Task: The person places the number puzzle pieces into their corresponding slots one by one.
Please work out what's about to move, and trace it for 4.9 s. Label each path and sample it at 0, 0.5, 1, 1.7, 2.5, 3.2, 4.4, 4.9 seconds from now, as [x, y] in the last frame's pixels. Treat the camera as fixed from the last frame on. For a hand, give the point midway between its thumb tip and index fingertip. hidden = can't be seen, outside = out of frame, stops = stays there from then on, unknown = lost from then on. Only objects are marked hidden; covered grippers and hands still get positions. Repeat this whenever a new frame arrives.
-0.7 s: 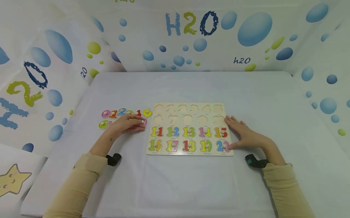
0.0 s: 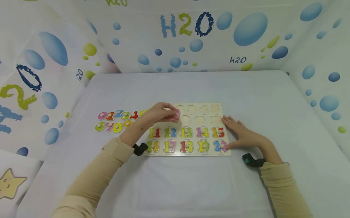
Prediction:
blue and pink number 10 piece: [175, 114] [218, 116] stops
orange number 9 piece: [127, 124] [127, 124] [127, 124] [127, 124] [128, 124] [182, 111] [200, 117] [201, 116]
left hand: [173, 113] [216, 113] [217, 115] [184, 101] [126, 121] [179, 109] [199, 113] [198, 113]

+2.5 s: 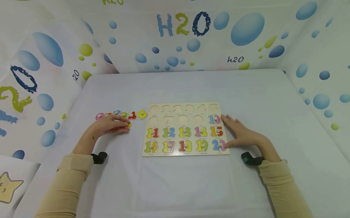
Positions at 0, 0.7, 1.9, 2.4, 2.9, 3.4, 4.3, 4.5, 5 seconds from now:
orange number 9 piece: [127, 125] [180, 113] [198, 118] stops
left hand: [124, 124] [176, 112] [196, 115] [196, 115] [195, 115] [195, 116] [195, 118] [195, 118] [188, 111]

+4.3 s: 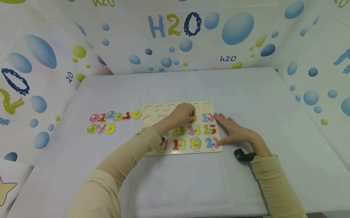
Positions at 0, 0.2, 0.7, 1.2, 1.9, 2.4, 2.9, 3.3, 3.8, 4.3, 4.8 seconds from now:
yellow number 8 piece: [110, 129] [110, 129] [110, 129] [110, 129] [116, 126] [166, 114] [177, 119] stops
left hand: [190, 118] [190, 118] [183, 111] [108, 121] [113, 124] [162, 112] [173, 117] [173, 116] [157, 109] [97, 124] [101, 125]

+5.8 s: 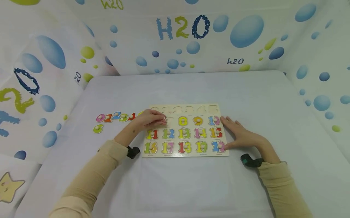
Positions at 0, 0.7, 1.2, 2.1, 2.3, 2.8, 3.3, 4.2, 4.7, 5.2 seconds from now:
green number 6 piece: [98, 129] [98, 129] [98, 129] [98, 128] [101, 126] [144, 122] [153, 121] stops
left hand: [160, 116] [167, 118] [155, 112] [95, 127] [97, 125] [138, 120] [149, 120] stops

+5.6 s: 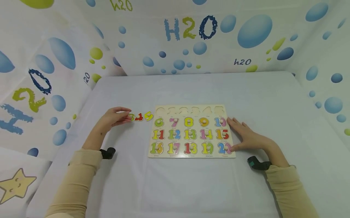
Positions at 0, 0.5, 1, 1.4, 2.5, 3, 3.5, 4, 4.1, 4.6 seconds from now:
pink number 0 piece: [109, 117] [109, 117] [112, 111] [157, 109] [161, 111] stops
orange-red number 1 piece: [115, 118] [115, 118] [115, 118] [115, 118] hidden [116, 117] [127, 109] [170, 107] [173, 108] [171, 111]
left hand: [125, 112] [106, 115] [115, 108] [153, 106] [139, 102] [113, 114] [125, 107] [166, 105] [169, 106] [169, 109]

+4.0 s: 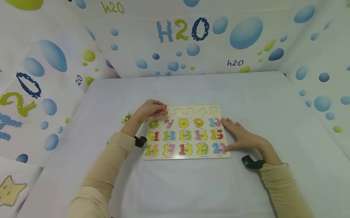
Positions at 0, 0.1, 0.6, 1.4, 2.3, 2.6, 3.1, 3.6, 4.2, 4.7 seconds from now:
red number 4 piece: [134, 119] [134, 119] [134, 119] [134, 119] [134, 119] [134, 119] [136, 119] [136, 114] [199, 107] [203, 111]
left hand: [160, 106] [163, 108] [163, 110] [159, 107] [124, 115] [121, 116] [133, 117] [135, 112] [195, 105] [201, 109]

